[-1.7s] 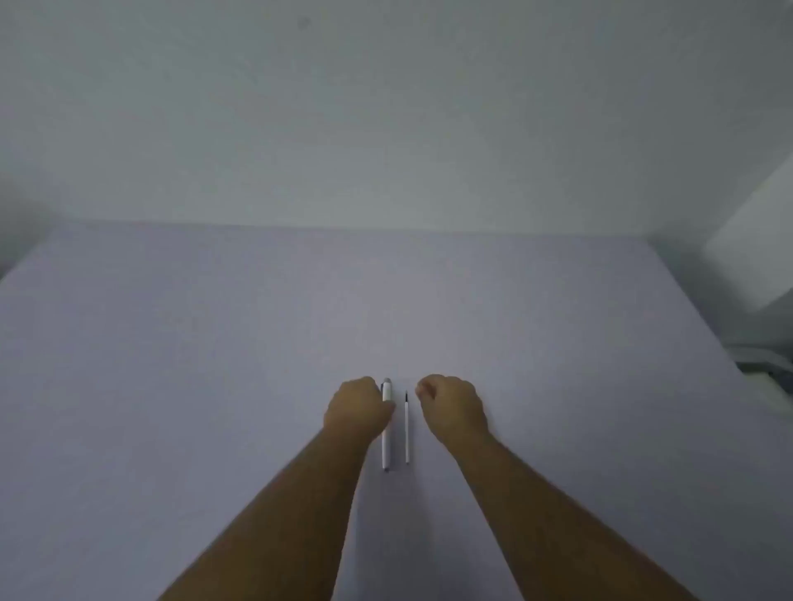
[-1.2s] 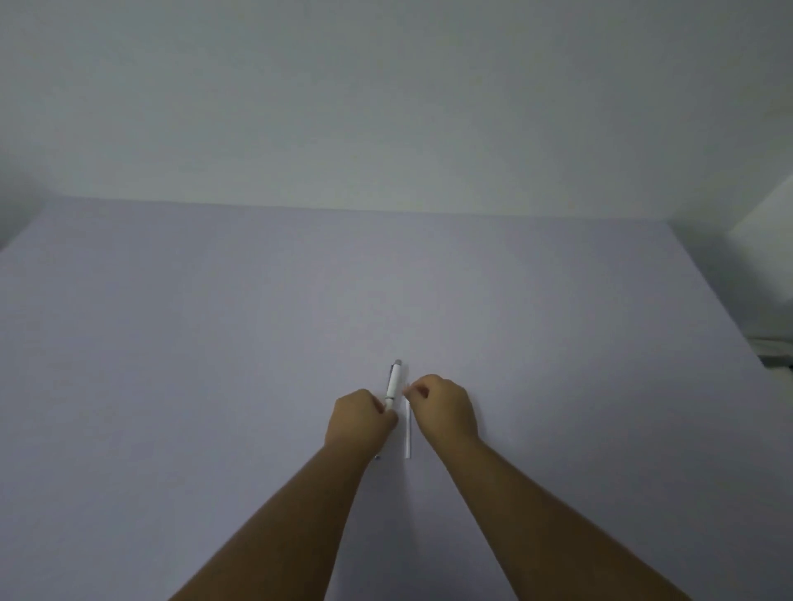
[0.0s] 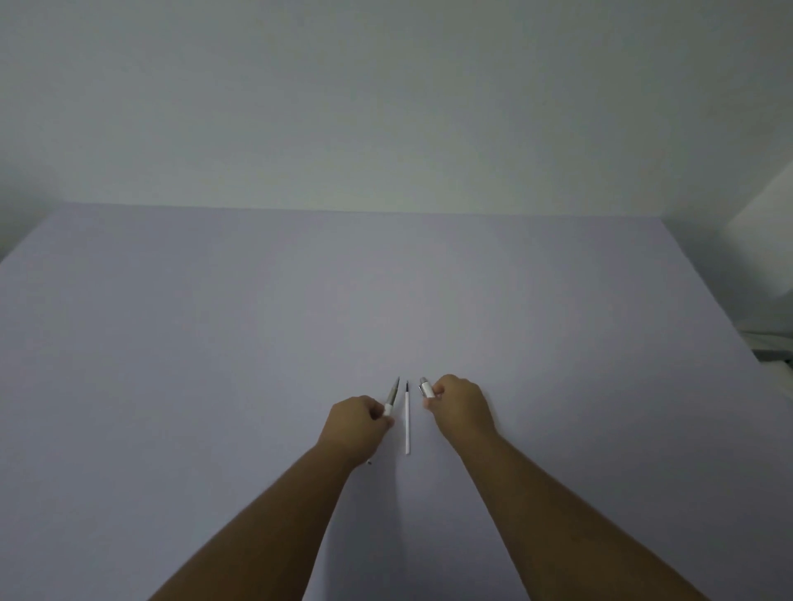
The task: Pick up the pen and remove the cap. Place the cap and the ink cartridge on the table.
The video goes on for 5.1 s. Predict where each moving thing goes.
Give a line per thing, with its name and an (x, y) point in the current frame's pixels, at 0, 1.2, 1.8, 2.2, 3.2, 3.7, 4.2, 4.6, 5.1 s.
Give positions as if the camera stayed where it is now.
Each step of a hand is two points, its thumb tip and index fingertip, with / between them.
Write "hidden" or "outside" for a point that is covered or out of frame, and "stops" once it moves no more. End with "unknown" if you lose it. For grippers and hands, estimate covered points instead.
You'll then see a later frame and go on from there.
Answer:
white pen barrel: (380, 431) (384, 403) (382, 401) (380, 401) (379, 400) (378, 400) (376, 400) (385, 410) (388, 413)
silver pen tip section: (393, 392) (409, 375) (407, 374) (402, 376) (405, 373) (414, 358) (446, 328) (443, 361) (441, 395)
clear ink cartridge with dark ink: hidden hidden hidden hidden hidden (396, 379) (394, 378) (403, 390) (406, 392)
left hand: (388, 409)/(384, 414) (391, 392)/(394, 400) (385, 389)/(389, 397) (383, 387)/(386, 397) (380, 386)/(382, 395) (383, 388)/(384, 400) (381, 391)/(391, 385) (391, 403)/(400, 398) (394, 407)/(405, 402)
right hand: (427, 397)/(435, 397) (403, 373)/(399, 371) (398, 374)/(396, 369) (395, 365)/(396, 371) (400, 369)/(396, 371) (415, 360)/(402, 352) (444, 327)/(446, 319) (450, 386)/(446, 381) (447, 391)/(443, 385)

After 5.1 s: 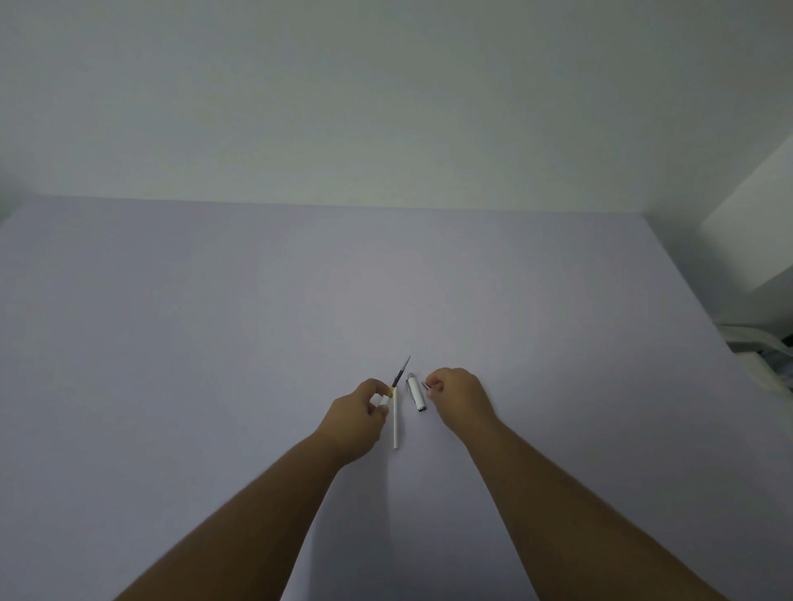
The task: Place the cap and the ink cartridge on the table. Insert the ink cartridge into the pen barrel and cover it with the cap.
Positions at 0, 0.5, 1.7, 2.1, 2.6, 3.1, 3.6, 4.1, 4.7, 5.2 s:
white pen barrel: (375, 408) (386, 401) (375, 404) (365, 406) (349, 416) (365, 412) (373, 409) (376, 408) (377, 406) (382, 403)
silver pen tip section: (429, 389) hidden (433, 393) (433, 393) (433, 393) (433, 393) (433, 393) (433, 393) (430, 348) (416, 350)
white ink cartridge: (395, 416) (395, 416) (395, 416) (395, 412) (387, 396) (397, 369) (391, 382) (387, 381) (391, 382) (397, 381)
clear ink cartridge with dark ink: (394, 387) (406, 379) (458, 396) (457, 401) (455, 407) (455, 407) (455, 407) (455, 407) hidden hidden
left hand: (382, 402)/(392, 397) (394, 396)/(400, 388) (379, 401)/(378, 392) (368, 403)/(365, 401) (356, 415)/(350, 414) (372, 412)/(365, 410) (383, 406)/(378, 402) (383, 404)/(387, 385) (384, 402)/(393, 383) (390, 399)/(395, 379)
right hand: (434, 386)/(430, 379) (412, 370)/(407, 370) (451, 386)/(456, 392) (400, 382)/(407, 387) (393, 390)/(397, 395) (407, 361)/(398, 371) (400, 355)/(403, 372) (450, 360)/(444, 368) (431, 343)/(426, 354) (413, 346)/(413, 354)

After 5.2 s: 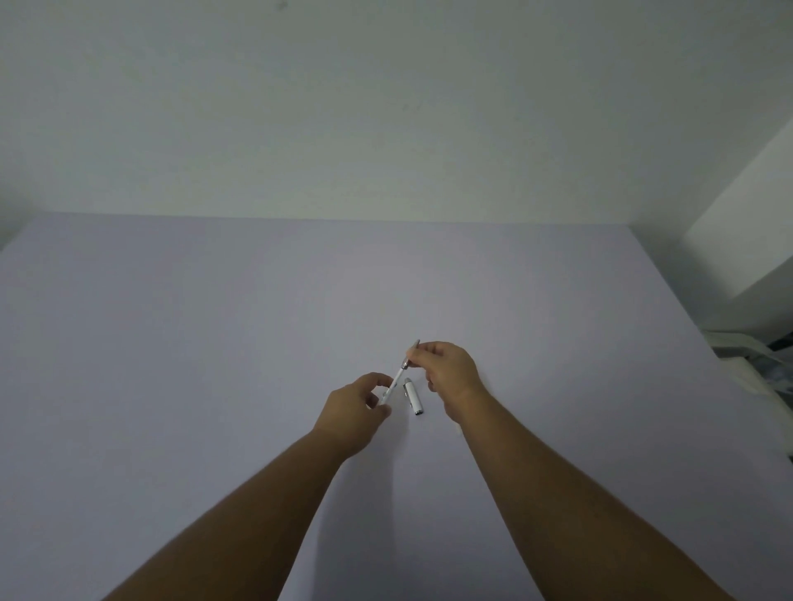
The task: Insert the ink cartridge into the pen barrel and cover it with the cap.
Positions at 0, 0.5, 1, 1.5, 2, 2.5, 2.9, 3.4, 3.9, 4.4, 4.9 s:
white pen barrel: (380, 406) (378, 400) (378, 398) (377, 396) (379, 391) (384, 389) (382, 388) (387, 393) (381, 394) (367, 416) (376, 419)
white pen cap with clip: (413, 397) (413, 397) (413, 397) (413, 397) (413, 397) (413, 397) (413, 397) (413, 397) (413, 397) (409, 390) (404, 337)
silver pen tip section: (411, 354) (396, 367) (395, 367) (395, 364) (395, 360) (403, 360) (398, 358) (403, 370) (395, 364) (377, 371) (388, 374)
left hand: (388, 402)/(393, 383) (385, 398)/(384, 393) (386, 397)/(382, 391) (387, 395)/(382, 390) (388, 391)/(384, 385) (392, 390)/(386, 385) (391, 387)/(386, 382) (396, 392)/(391, 390) (389, 397)/(384, 393) (380, 407)/(371, 405) (391, 408)/(382, 404)
right hand: (410, 351)/(409, 358) (390, 365)/(388, 371) (379, 350)/(395, 376) (384, 358)/(393, 371) (390, 354)/(388, 359) (384, 349)/(395, 367) (388, 349)/(389, 361) (383, 347)/(399, 374) (385, 359)/(389, 367) (409, 381)/(419, 388) (400, 336)/(398, 341)

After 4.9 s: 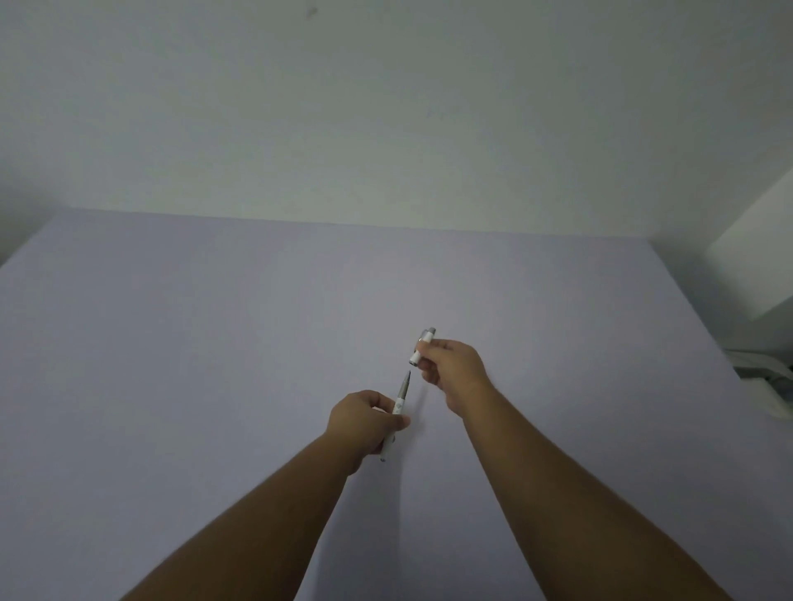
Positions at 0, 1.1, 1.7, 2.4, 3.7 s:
white pen cap with clip: (423, 347) (401, 383) (391, 391) stops
left hand: (408, 419)/(397, 414) (406, 420)/(399, 417) (400, 421)/(389, 423) (401, 419)/(387, 425) (395, 422)/(376, 429)
right hand: (417, 346)/(415, 351) (459, 383)/(457, 389) (431, 417)/(433, 412) (427, 414)/(425, 414) (421, 415)/(427, 418)

